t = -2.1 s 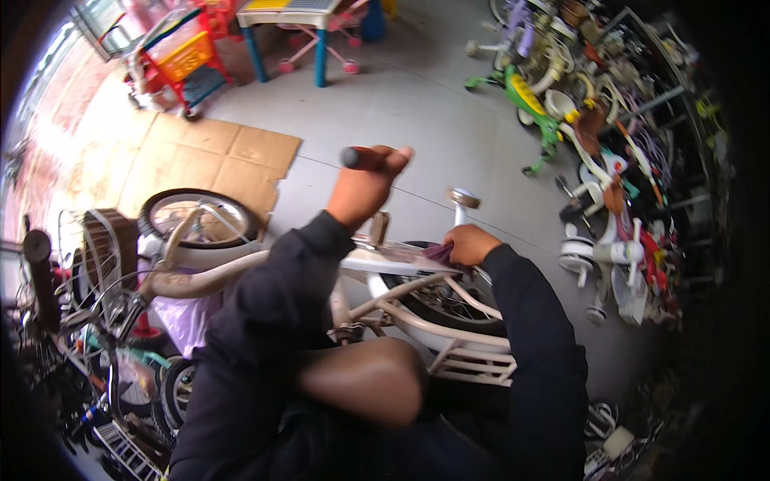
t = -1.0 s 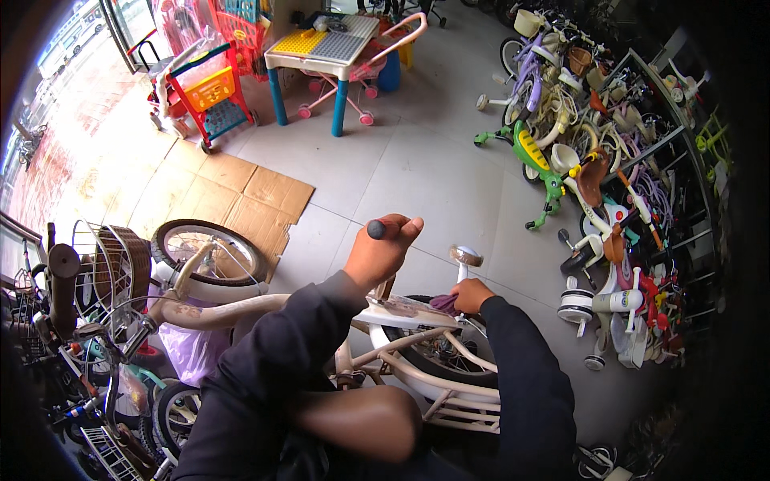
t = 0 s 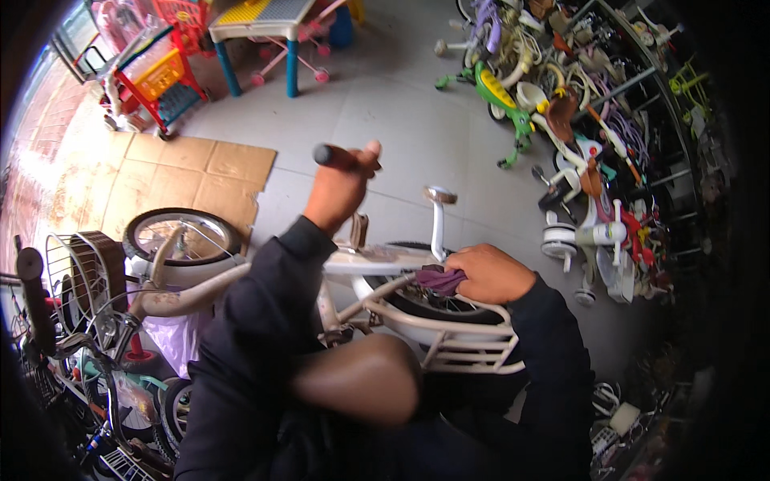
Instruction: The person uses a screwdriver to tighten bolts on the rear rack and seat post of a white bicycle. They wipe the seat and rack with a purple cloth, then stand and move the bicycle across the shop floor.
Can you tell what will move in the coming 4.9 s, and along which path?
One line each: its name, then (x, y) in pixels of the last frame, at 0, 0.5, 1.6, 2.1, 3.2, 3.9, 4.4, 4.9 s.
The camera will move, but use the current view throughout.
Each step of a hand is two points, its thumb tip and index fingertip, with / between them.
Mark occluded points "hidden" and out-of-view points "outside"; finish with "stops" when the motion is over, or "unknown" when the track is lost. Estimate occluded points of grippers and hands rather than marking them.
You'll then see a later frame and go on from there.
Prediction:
white bicycle with brown saddle and rear rack: (331, 295) (343, 299) (364, 211) (355, 229) (373, 223) (373, 223) (373, 223) (378, 228)
red-handled screwdriver with small wrench: (339, 158) (282, 137) (359, 133) (307, 127) (292, 124) (307, 128) (375, 145) (337, 163)
purple cloth: (438, 280) (456, 280) (463, 178) (466, 211) (346, 251) (418, 252) (437, 285) (510, 205)
left hand: (376, 145)/(375, 172) (323, 120)/(331, 151) (385, 143)/(385, 161) (336, 128)/(346, 155) (324, 118)/(338, 145) (339, 127)/(346, 153) (398, 151)/(406, 174) (368, 171)/(376, 179)
right hand: (460, 285)/(455, 277) (468, 299)/(474, 285) (455, 198)/(458, 172) (465, 243)/(457, 232) (359, 255)/(358, 248) (422, 249)/(422, 246) (447, 286)/(446, 272) (513, 207)/(534, 194)

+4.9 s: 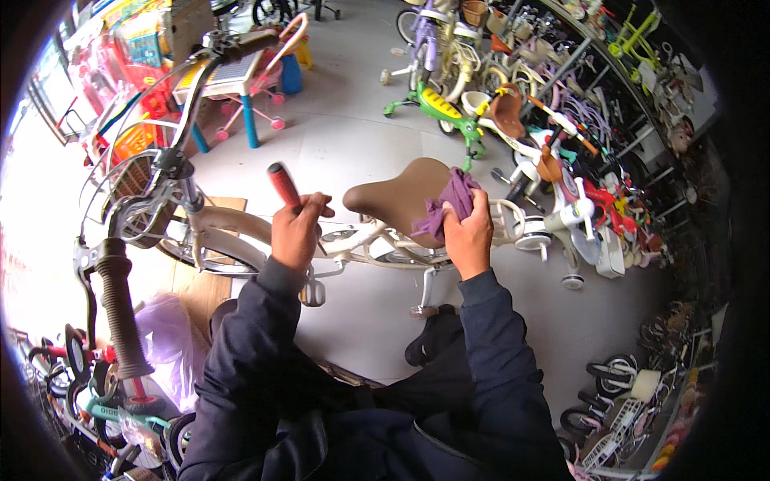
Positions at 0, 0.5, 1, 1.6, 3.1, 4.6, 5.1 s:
white bicycle with brown saddle and rear rack: (337, 247) (327, 253) (329, 253) (420, 143) (369, 213) (612, 257) (672, 236)
red-handled screwdriver with small wrench: (289, 195) (100, 338) (85, 254) hidden hidden (519, 9) (629, 68)
purple cloth: (448, 202) (444, 196) (459, 193) (531, 227) hidden hidden hidden
left hand: (314, 197)/(324, 204) (89, 322)/(130, 250) (102, 226)/(153, 178) (180, 99)/(244, 80) (235, 167)/(238, 154) (549, 71)/(541, 66) (634, 115)/(627, 108)
right hand: (450, 203)/(469, 187) (444, 193)/(465, 180) (463, 194)/(483, 184) (527, 225)/(548, 217) (446, 226)/(459, 245) (706, 298)/(685, 319) unknown

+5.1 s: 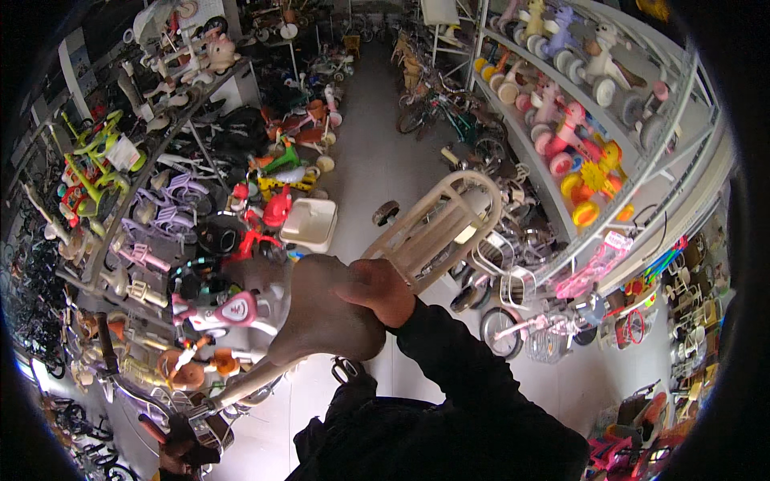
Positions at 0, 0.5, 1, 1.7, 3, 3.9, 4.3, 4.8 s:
white bicycle with brown saddle and rear rack: (283, 361) (303, 294) (330, 217) (366, 135) (424, 149) (453, 151) stops
red-handled screwdriver with small wrench: (156, 433) (163, 367) hidden hidden (389, 130) (435, 141) (436, 130) (434, 126)
left hand: (193, 434)/(186, 427) (197, 342)/(189, 337) (263, 216)/(254, 217) (306, 126)/(302, 127) (394, 137)/(389, 138) (438, 143)/(433, 146) (440, 134)/(433, 139) (439, 133)/(434, 135)
right hand: (335, 288)/(344, 291) (325, 200)/(325, 215) (334, 138)/(335, 151) (399, 101)/(396, 99) (456, 140)/(460, 144) (439, 130)/(441, 141) (462, 168)/(472, 175) (462, 190)/(464, 202)

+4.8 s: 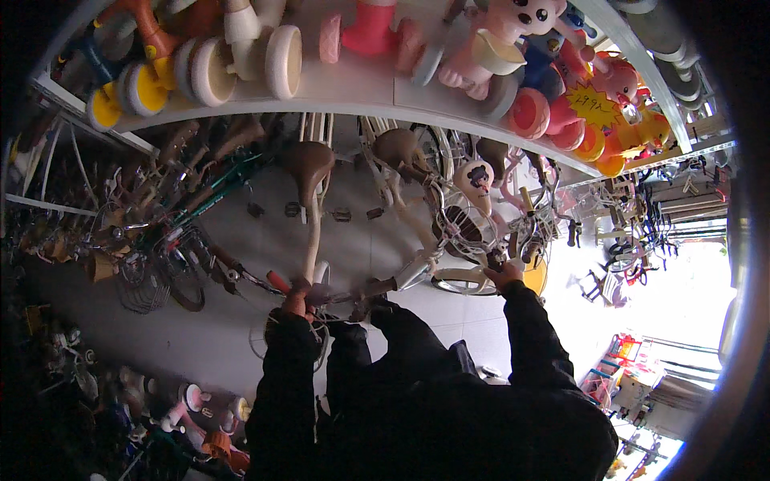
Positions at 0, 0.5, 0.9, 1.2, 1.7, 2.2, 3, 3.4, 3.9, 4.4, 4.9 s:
red-handled screwdriver with small wrench: (282, 285) (282, 282) (296, 281) (286, 281) (350, 305) (397, 257) hidden hidden hidden hidden (336, 311)
purple cloth: hidden (319, 295) (334, 287) (322, 280) (371, 292) (424, 266) (419, 268) (410, 265) (411, 266) (422, 280) (377, 331)
cream bicycle with white wire basket: (419, 220) (397, 215) (385, 198) (391, 198) (391, 198) (400, 187) (395, 194) (392, 190) (389, 195) (396, 199) (382, 205)
small bicycle with yellow basket: (505, 240) (505, 240) (505, 240) (505, 240) (491, 266) (481, 263) (468, 275) (475, 239) stops
left hand: (306, 279)/(309, 289) (307, 284)/(310, 291) (319, 276)/(325, 283) (311, 273)/(317, 277) (376, 305)/(373, 282) (427, 273)/(413, 252) (412, 273)/(407, 250) (403, 275)/(398, 254) (404, 279)/(400, 258) (420, 284)/(417, 267) (362, 323)/(355, 317)
right hand: (481, 275)/(497, 276) (423, 287)/(424, 292) (410, 239)/(411, 248) (472, 275)/(483, 268) (508, 315)/(521, 310) (479, 307)/(480, 305) (475, 327)/(477, 329) (462, 275)/(459, 282) (479, 261)/(477, 268) (473, 268)/(470, 272) (398, 348)/(406, 314)

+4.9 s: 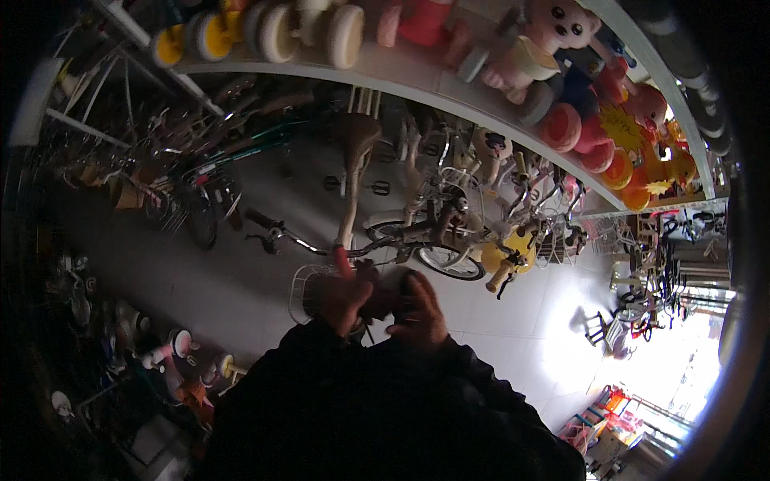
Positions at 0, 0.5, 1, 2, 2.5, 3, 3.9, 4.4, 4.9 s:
white bicycle with brown saddle and rear rack: (349, 210) (349, 214) (363, 222) (366, 220) (361, 218) (350, 217) (339, 201) (343, 206) (342, 222)
red-handled screwdriver with small wrench: (344, 265) (260, 254) (248, 194) (187, 185) (189, 184) (193, 213) (194, 185) (202, 187) (203, 186)
green bicycle with wire basket: (241, 153) (241, 153) (241, 153) (249, 161) (249, 159) (266, 175) (265, 156) stops
left hand: (367, 281)/(361, 276) (277, 265)/(271, 263) (248, 200)/(247, 203) (185, 194)/(178, 195) (186, 193)/(188, 200) (190, 218)/(197, 216) (192, 191)/(188, 202) (197, 194)/(193, 198) (198, 193)/(190, 198)
right hand: (395, 318)/(411, 285) (373, 303)/(373, 293) (354, 336)/(360, 331) (356, 329)/(365, 329) (335, 332)/(340, 323) (319, 329)/(320, 322) (286, 233)/(296, 223) (264, 220)/(279, 216) (292, 288)/(301, 289)

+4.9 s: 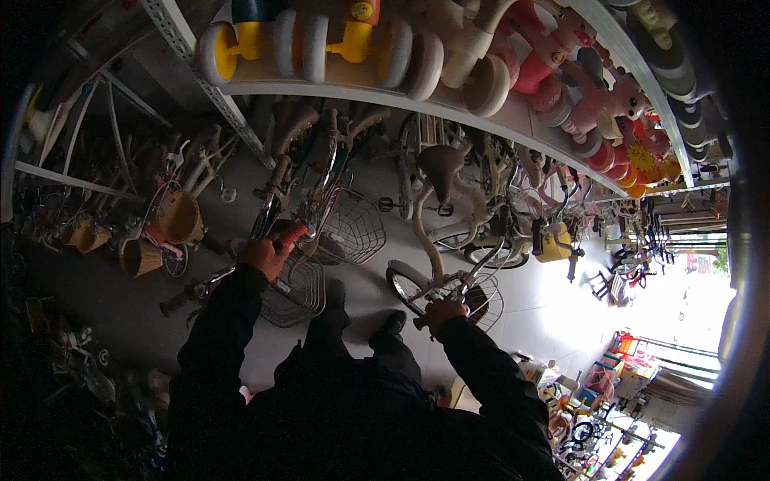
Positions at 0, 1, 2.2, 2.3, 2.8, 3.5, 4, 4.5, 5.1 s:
white bicycle with brown saddle and rear rack: (427, 244) (432, 244) (424, 257) (425, 256) (426, 239) (434, 201) (432, 197) (430, 201) (433, 204)
red-handled screwdriver with small wrench: (291, 237) (269, 271) (251, 276) (253, 277) (299, 272) (336, 201) (199, 231) (198, 315) (227, 265)
purple cloth: hidden hidden (430, 366) (428, 363) (408, 329) (412, 261) (428, 264) stops
green bicycle with wire basket: (325, 192) (323, 204) (311, 209) (312, 209) (351, 207) (367, 167) stops
green bicycle with wire basket: (268, 210) (268, 210) (268, 210) (268, 210) (268, 210) (268, 210) (268, 210) (271, 224) (293, 194)
left hand: (291, 247)/(272, 253) (275, 275)/(261, 282) (258, 286)/(236, 276) (259, 285)/(243, 284) (301, 280)/(285, 284) (340, 211)/(315, 217) (206, 246)/(197, 250) (204, 329)/(195, 343) (232, 277)/(221, 294)
right hand: (428, 320)/(433, 318) (421, 328)/(415, 332) (428, 357)/(430, 357) (427, 354)/(427, 354) (419, 317)/(418, 320) (417, 258)/(420, 256) (427, 264)/(434, 261) (431, 254)/(429, 252) (433, 255)/(428, 256)

